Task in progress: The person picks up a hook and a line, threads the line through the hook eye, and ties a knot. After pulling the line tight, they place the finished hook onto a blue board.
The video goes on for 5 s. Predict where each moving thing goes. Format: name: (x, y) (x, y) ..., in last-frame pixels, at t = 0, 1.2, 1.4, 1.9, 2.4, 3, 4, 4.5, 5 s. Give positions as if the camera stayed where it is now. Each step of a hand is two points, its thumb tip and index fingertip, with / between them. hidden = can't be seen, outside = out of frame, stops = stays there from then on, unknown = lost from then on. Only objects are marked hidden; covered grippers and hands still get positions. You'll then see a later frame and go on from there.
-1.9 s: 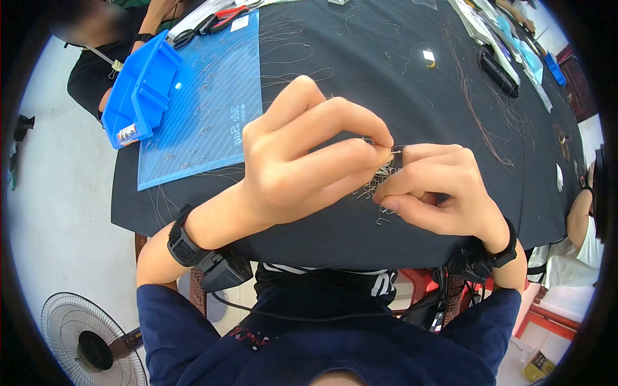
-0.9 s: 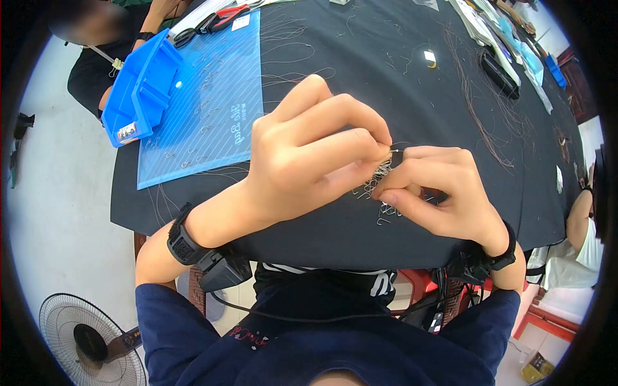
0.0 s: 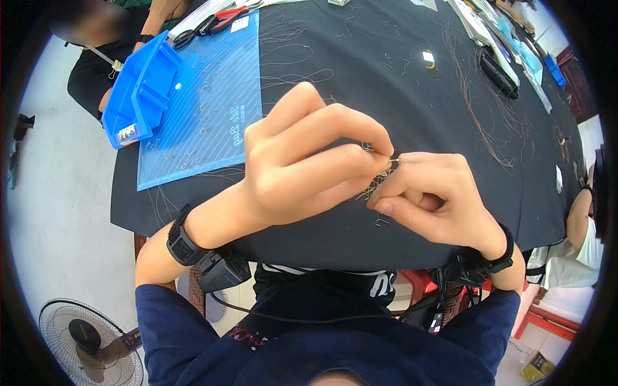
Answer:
small metal fishing hook: (394, 160) hidden hidden (386, 142) (394, 155) (402, 169) (267, 30) (366, 230) (374, 191)
thin brown fishing line: hidden hidden (410, 165) hidden hidden (320, 73) (327, 71) (416, 145) (420, 144)
left hand: (360, 164)/(370, 162) (367, 167)/(370, 163) (370, 182)/(373, 179) (355, 145)/(362, 144) (367, 177)/(369, 173) (377, 173)/(374, 171) (251, 29)/(267, 27) (357, 226)/(353, 221) (367, 208)/(364, 205)
right hand: (381, 206)/(389, 201) (397, 177)/(397, 170) (407, 150)/(406, 138) (380, 191)/(384, 186) (408, 159)/(407, 153) (388, 164)/(388, 159) (394, 141)/(387, 118) (436, 96)/(427, 104) (453, 85)/(443, 101)

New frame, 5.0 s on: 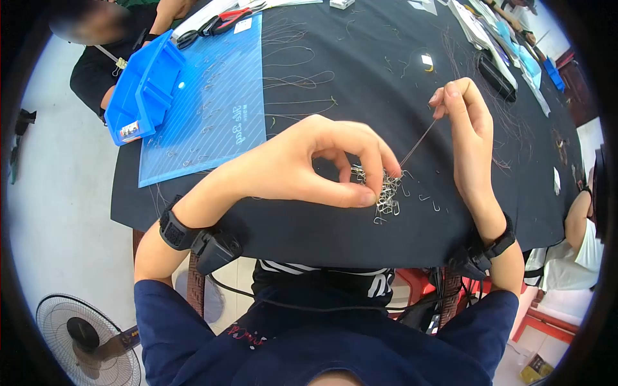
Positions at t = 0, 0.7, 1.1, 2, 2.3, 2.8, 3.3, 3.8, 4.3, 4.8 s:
small metal fishing hook: (373, 186) (380, 137) (388, 148) (386, 129) (348, 74) (314, 47) (300, 39) (315, 49) (355, 93) (387, 142)
thin brown fishing line: (418, 143) (366, 91) (381, 104) (389, 113) (384, 85) (396, 49) (408, 45) (412, 52) (374, 96) (396, 143)
left hand: (367, 203)/(364, 201) (352, 135)/(363, 133) (360, 142)/(371, 142) (362, 128)/(371, 127) (335, 82)/(336, 78) (306, 56)/(306, 55) (292, 49)/(287, 48) (304, 59)/(300, 54) (327, 99)/(326, 87) (362, 146)/(368, 134)
right hand: (450, 86)/(441, 103) (441, 93)/(442, 74) (396, 162)/(415, 143) (407, 141)/(400, 123) (441, 100)/(432, 91) (491, 71)/(486, 64) (516, 84)/(512, 76) (515, 87)/(511, 81) (516, 74)/(514, 67) (403, 146)/(393, 136)

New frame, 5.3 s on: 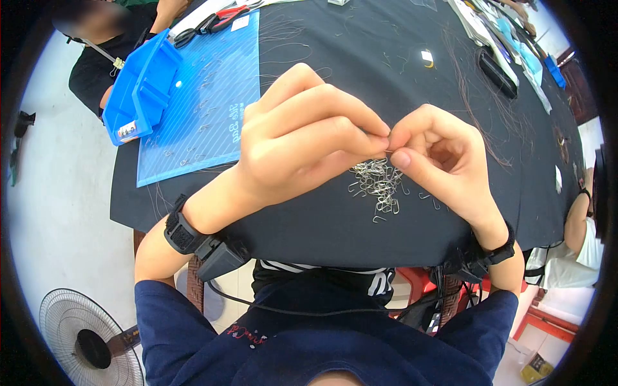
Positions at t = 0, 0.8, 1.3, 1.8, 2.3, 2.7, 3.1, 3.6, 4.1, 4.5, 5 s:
small metal fishing hook: (389, 151) (391, 155) (389, 155) (386, 146) (391, 143) (391, 190) (391, 166) (396, 166) (392, 170) (390, 170) (395, 168)
left hand: (365, 151)/(374, 139) (369, 153)/(367, 140) (368, 157)/(369, 146) (367, 142)/(371, 135) (374, 159)/(372, 148) (384, 189)/(380, 169) (377, 158)/(374, 152) (372, 173)/(376, 152) (367, 165)/(374, 156) (364, 163)/(377, 157) (367, 164)/(381, 145)
right hand: (393, 155)/(388, 145) (396, 158)/(397, 143) (393, 158)/(397, 141) (394, 147)/(391, 152) (399, 148)/(397, 127) (387, 191)/(397, 165) (390, 170)/(402, 157) (394, 170)/(408, 159) (390, 173)/(399, 159) (393, 173)/(401, 165) (398, 169)/(406, 160)

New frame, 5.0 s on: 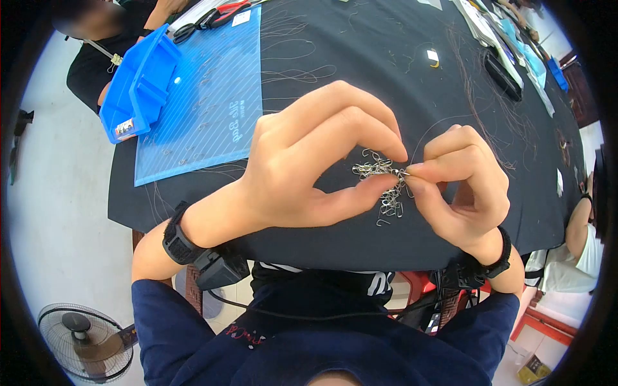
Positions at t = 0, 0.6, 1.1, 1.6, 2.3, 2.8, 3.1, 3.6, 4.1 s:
small metal fishing hook: (403, 173) (400, 175) (398, 175) (407, 199) stops
left hand: (373, 168)/(390, 149) (370, 170)/(383, 161) (368, 168)/(385, 160) (385, 204)/(368, 207) (379, 201)/(365, 212) (379, 198)/(365, 212) (381, 197)/(369, 210) (384, 198)/(366, 208) (375, 194)/(361, 212)
right hand: (405, 173)/(415, 165) (403, 178)/(412, 171) (403, 177)/(414, 169) (408, 198)/(420, 188) stops

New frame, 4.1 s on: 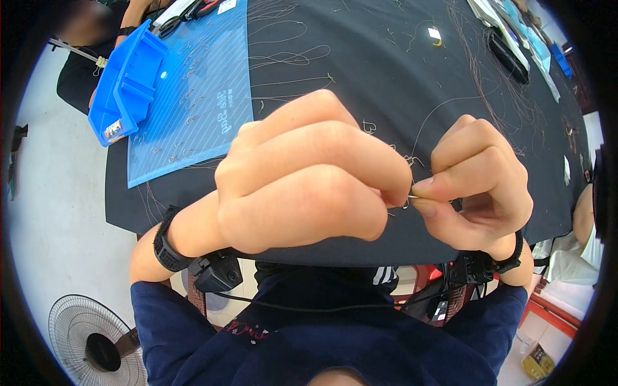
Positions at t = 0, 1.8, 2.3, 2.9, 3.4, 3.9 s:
small metal fishing hook: (412, 197) (413, 195) (412, 193) (409, 183) (452, 83) (449, 70)
thin brown fishing line: (437, 106) (437, 107) (436, 107) (439, 107) (420, 107) (418, 78)
left hand: (377, 190)/(359, 217) (366, 210)/(371, 216) (364, 206)/(369, 215) (373, 189)/(379, 181) (353, 109)/(366, 101) (348, 134)/(367, 127)

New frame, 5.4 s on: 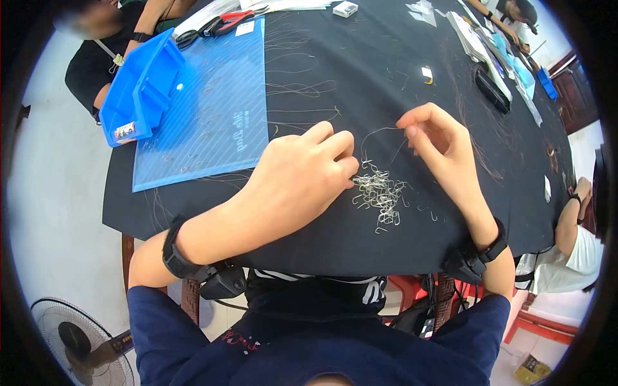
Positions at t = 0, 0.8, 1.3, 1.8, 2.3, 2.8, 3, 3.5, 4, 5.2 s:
small metal fishing hook: (398, 127) (399, 128) (404, 126) (405, 121) (400, 126) (387, 151) (388, 154) (404, 142) (401, 140) (400, 147)
thin brown fishing line: (373, 132) (372, 133) (377, 131) (377, 128) (374, 134) (373, 158) (374, 160) (396, 160) (395, 160) (395, 167)
tiny yellowish hook-like piece: hidden hidden (355, 165) (357, 161) (367, 143) (380, 120) (389, 127) (390, 121) (397, 133) hidden
left hand: (343, 184)/(349, 171) (343, 184)/(352, 160) (346, 182)/(351, 161) (350, 168)/(343, 157) (345, 133)/(341, 132) (365, 115)/(374, 115) (375, 121)/(385, 117) (375, 112)/(387, 120) (385, 128)/(393, 137) (394, 155)/(393, 153)
right hand: (411, 130)/(403, 124) (411, 129)/(403, 126) (415, 127)/(408, 123) (415, 125)/(407, 117) (410, 128)/(401, 122) (395, 154)/(389, 144) (393, 159)/(391, 147) (405, 149)/(409, 138) stops

